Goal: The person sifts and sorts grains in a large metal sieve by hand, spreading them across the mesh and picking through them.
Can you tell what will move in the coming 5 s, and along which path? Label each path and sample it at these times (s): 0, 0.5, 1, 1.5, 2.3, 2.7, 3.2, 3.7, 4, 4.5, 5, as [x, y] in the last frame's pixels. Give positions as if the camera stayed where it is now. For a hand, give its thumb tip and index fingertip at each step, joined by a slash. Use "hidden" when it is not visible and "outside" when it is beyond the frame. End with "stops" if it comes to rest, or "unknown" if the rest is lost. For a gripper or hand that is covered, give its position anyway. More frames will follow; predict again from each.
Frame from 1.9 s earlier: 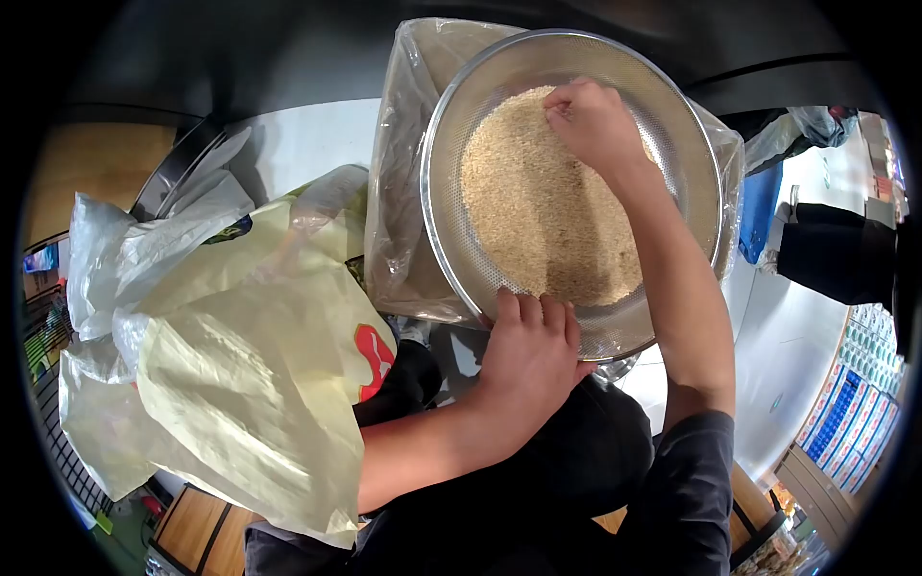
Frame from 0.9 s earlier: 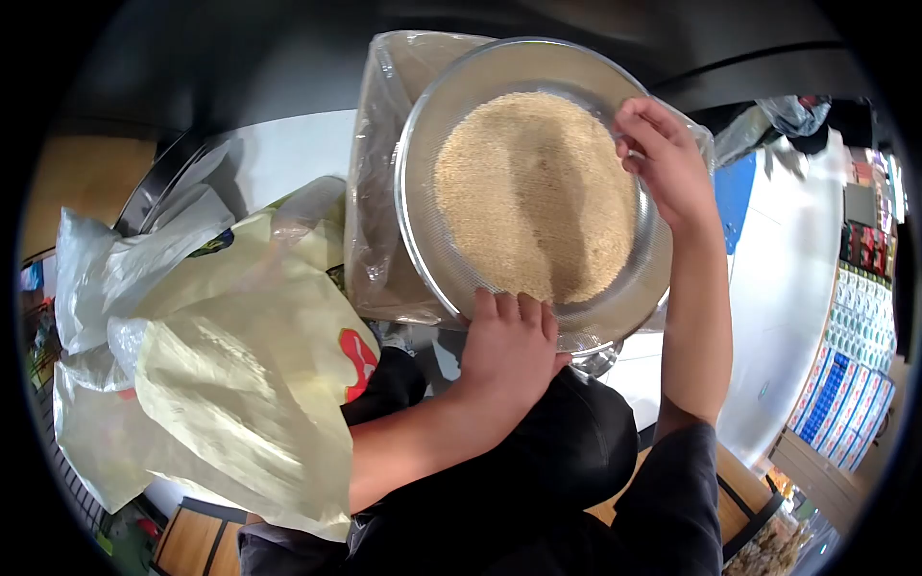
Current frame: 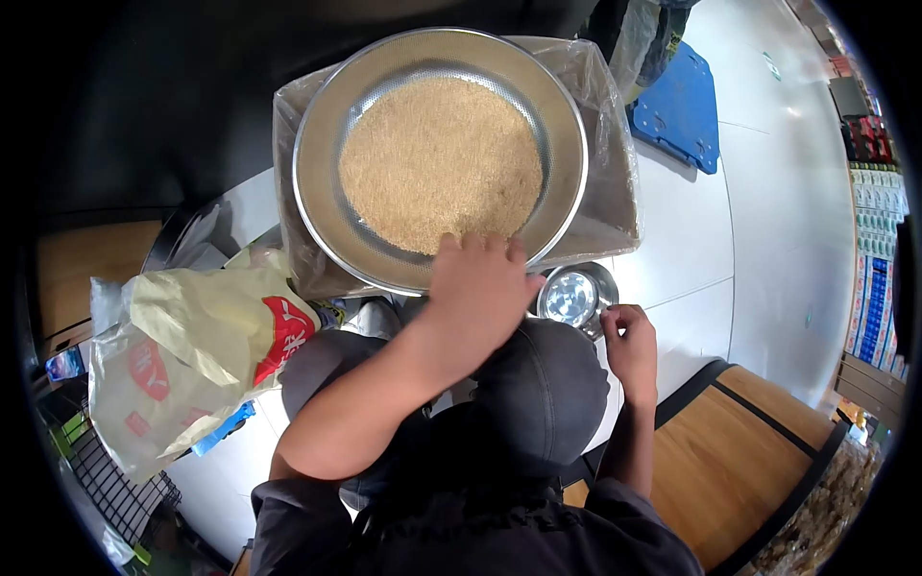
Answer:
left hand: [525, 280]/[507, 245] [530, 275]/[525, 226] [502, 256]/[489, 225] [400, 181]/[397, 134] [402, 244]/[409, 209] [408, 253]/[410, 208] [408, 225]/[395, 193] [417, 228]/[399, 192] [413, 234]/[396, 201] [401, 230]/[395, 195] [410, 228]/[389, 198]
right hand: [606, 314]/[607, 318] [647, 303]/[642, 294] [578, 200]/[573, 176] [428, 141]/[412, 124] [449, 167]/[428, 157] [416, 176]/[382, 169] [403, 167]/[395, 163] [401, 161]/[401, 158] [396, 162]/[393, 160] [389, 166]/[389, 166] [388, 170]/[389, 169]

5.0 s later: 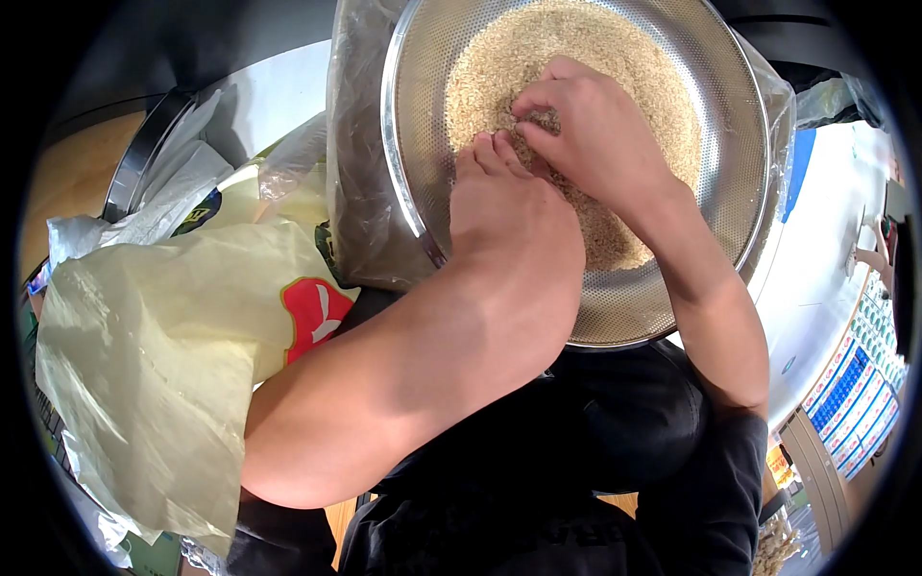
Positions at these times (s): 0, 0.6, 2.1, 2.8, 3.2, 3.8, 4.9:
left hand: [550, 223]/[522, 159] [556, 228]/[533, 162] [595, 247]/[583, 241] [585, 236]/[594, 226] [587, 234]/[594, 223] [595, 232]/[595, 228] [525, 412]/[524, 405]
right hand: [538, 120]/[535, 115] [628, 138]/[624, 138] [555, 415]/[568, 406] [570, 419]/[574, 417] [660, 345]/[679, 353] [692, 311]/[709, 327] [620, 277]/[625, 253]

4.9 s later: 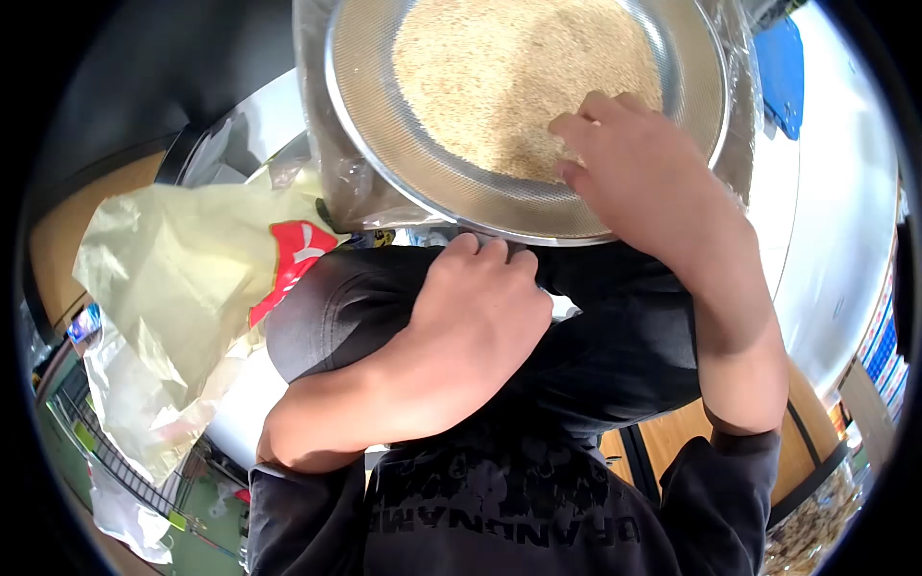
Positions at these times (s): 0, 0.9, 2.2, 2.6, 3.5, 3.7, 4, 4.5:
left hand: [507, 321]/[506, 315] [560, 265]/[544, 256] [551, 276]/[556, 269] [550, 275]/[553, 268] [470, 88]/[480, 82] [494, 85]/[499, 81] [527, 97]/[524, 96] [526, 115]/[534, 97]
right hand: [573, 164]/[575, 144] [574, 61]/[543, 48] [549, 102]/[542, 91] [550, 100]/[548, 89] [559, 290]/[564, 287] [581, 135]/[581, 124] [572, 92]/[566, 83] [570, 93]/[563, 85]

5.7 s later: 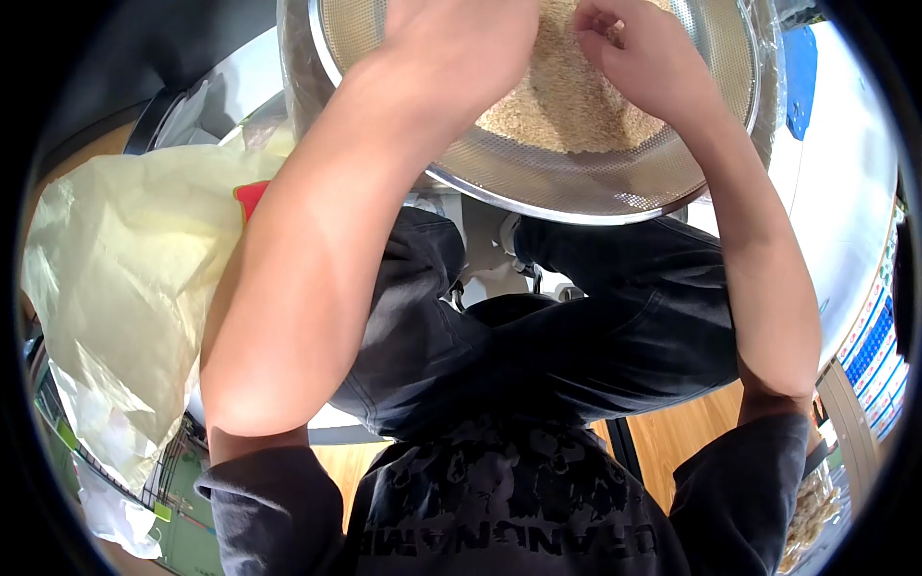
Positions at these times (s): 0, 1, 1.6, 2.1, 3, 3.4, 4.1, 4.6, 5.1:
left hand: [508, 22]/[492, 39] [505, 32]/[486, 40] [502, 41]/[496, 51] [497, 64]/[482, 84] [493, 96]/[480, 109] [474, 80]/[460, 93] [479, 62]/[477, 77] [493, 64]/[490, 83] [474, 52]/[484, 63]
right hand: [593, 39]/[589, 31] [604, 15]/[597, 19] [616, 301]/[605, 300] [572, 105]/[554, 92] [552, 90]/[553, 90] [551, 91]/[545, 89] [555, 76]/[553, 67] [548, 85]/[544, 76] [548, 78]/[548, 66]

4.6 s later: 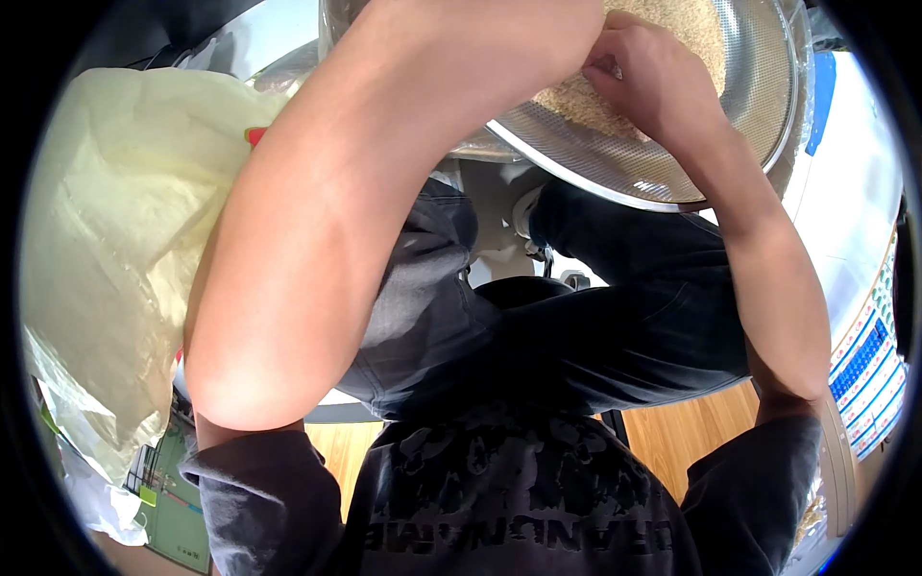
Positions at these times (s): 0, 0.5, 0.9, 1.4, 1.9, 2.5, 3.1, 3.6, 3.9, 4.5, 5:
left hand: [586, 28]/[565, 50] [560, 14]/[555, 30] [542, 26]/[540, 38] [538, 27]/[537, 40] [551, 10]/[556, 20] outside [459, 15]/[500, 8] [509, 14]/[524, 12] [518, 27]/[527, 25] [522, 48]/[538, 43] [527, 51]/[533, 43]
right hand: [598, 66]/[594, 57] [597, 59]/[596, 48] [600, 55]/[603, 47] [592, 63]/[607, 62] [587, 59]/[590, 39] [645, 270]/[637, 257] [610, 53]/[596, 33] [597, 42]/[597, 35] [587, 36]/[583, 22] [597, 33]/[588, 19] [589, 32]/[589, 20]

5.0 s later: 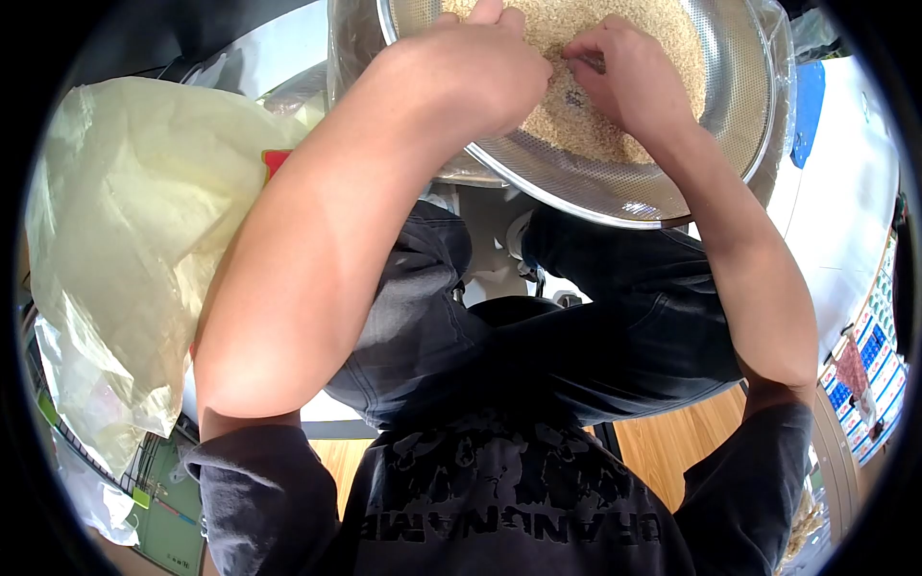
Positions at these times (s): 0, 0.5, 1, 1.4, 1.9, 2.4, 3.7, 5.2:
left hand: [515, 85]/[522, 76] [507, 84]/[508, 79] [495, 85]/[496, 79] [497, 88]/[510, 79] [503, 74]/[521, 62] [505, 74]/[531, 62] [503, 72]/[525, 61] [514, 78]/[519, 79]

